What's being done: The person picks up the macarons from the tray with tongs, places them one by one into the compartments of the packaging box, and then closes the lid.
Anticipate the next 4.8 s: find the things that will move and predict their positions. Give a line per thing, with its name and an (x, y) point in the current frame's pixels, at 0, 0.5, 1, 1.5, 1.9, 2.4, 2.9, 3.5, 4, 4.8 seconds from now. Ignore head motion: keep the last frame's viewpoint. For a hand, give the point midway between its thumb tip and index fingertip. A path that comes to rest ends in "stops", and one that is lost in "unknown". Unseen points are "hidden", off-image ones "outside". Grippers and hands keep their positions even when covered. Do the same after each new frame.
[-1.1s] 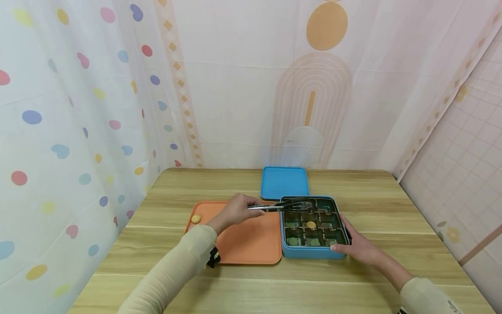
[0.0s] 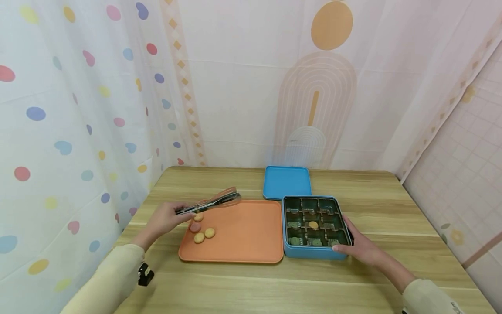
metal tongs: (210, 204) (173, 217) (169, 223) (171, 223) (170, 224) (176, 226) (175, 226) (179, 223) (200, 210) (267, 195)
yellow macaron: (198, 217) (198, 217) (198, 217) (198, 217) (198, 217) (198, 217) (198, 216) (201, 214) (221, 202) (287, 193)
left hand: (185, 212) (150, 226) (146, 232) (147, 234) (146, 233) (152, 235) (150, 236) (155, 232) (176, 219) (240, 202)

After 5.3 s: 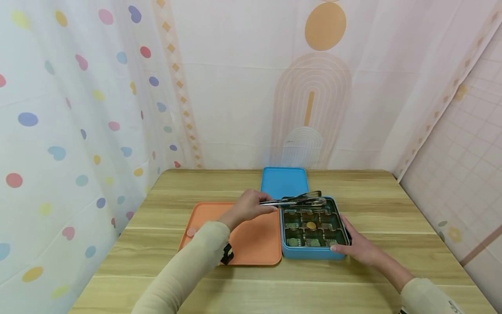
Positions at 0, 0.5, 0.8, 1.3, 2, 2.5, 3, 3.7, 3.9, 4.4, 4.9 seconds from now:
metal tongs: (293, 201) (305, 206) (306, 206) (293, 200) (249, 197) (219, 208) (196, 221) (177, 238) (178, 240) (179, 240) (180, 235)
yellow macaron: (314, 200) (326, 206) (329, 226) stops
left hand: (264, 208) (277, 212) (277, 210) (265, 205) (223, 203) (193, 218) (170, 230) (152, 247) (152, 249) (153, 249) (154, 244)

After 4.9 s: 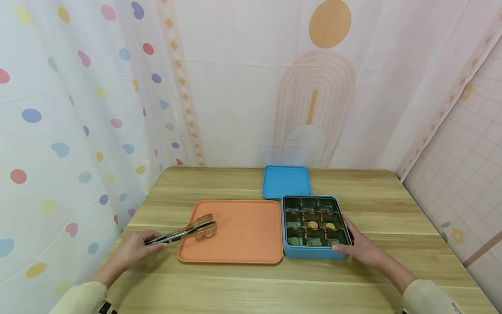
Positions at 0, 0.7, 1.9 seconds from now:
metal tongs: (182, 233) (201, 221) (276, 191)
yellow macaron: (199, 234) (216, 218) (286, 187)
left hand: (156, 242) (175, 230) (249, 197)

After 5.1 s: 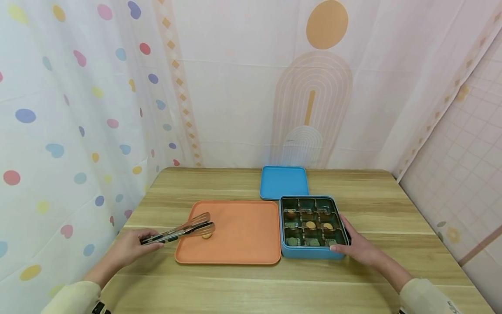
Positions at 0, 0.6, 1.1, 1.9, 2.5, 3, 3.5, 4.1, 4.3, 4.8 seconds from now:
metal tongs: (178, 232) (176, 239) (176, 239) (181, 233) (195, 221) (210, 211) (226, 202) (248, 192) (259, 191) (283, 193)
yellow macaron: (206, 233) (206, 233) (204, 228) (207, 222) (220, 213) (234, 205) (249, 196) (271, 188) (281, 186) (305, 190)
left hand: (154, 240) (151, 248) (151, 249) (155, 243) (168, 232) (183, 222) (199, 212) (221, 201) (231, 199) (252, 200)

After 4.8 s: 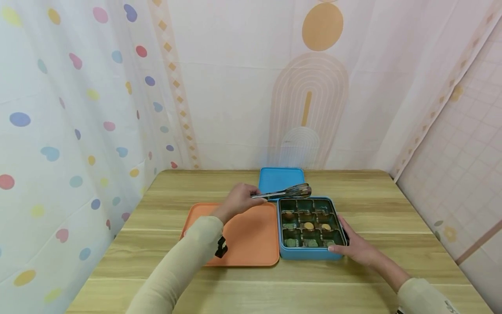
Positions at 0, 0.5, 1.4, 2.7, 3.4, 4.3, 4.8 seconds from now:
metal tongs: (282, 194) (284, 195) (261, 187) (182, 221) (160, 236) (164, 231) (186, 221)
yellow macaron: (303, 191) (305, 211) stops
pink macaron: (188, 233) (188, 233) (188, 233) (188, 233) (188, 233) (192, 226) (211, 215)
left hand: (250, 201) (255, 203) (235, 194) (156, 228) (133, 243) (138, 241) (161, 229)

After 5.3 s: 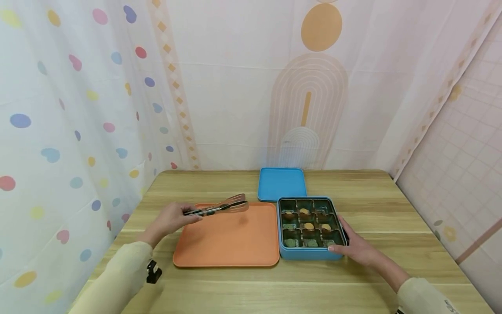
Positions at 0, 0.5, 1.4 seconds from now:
metal tongs: (217, 208) (254, 194) (302, 195)
pink macaron: (238, 204) (274, 191) (320, 195)
left hand: (190, 217) (227, 201) (272, 202)

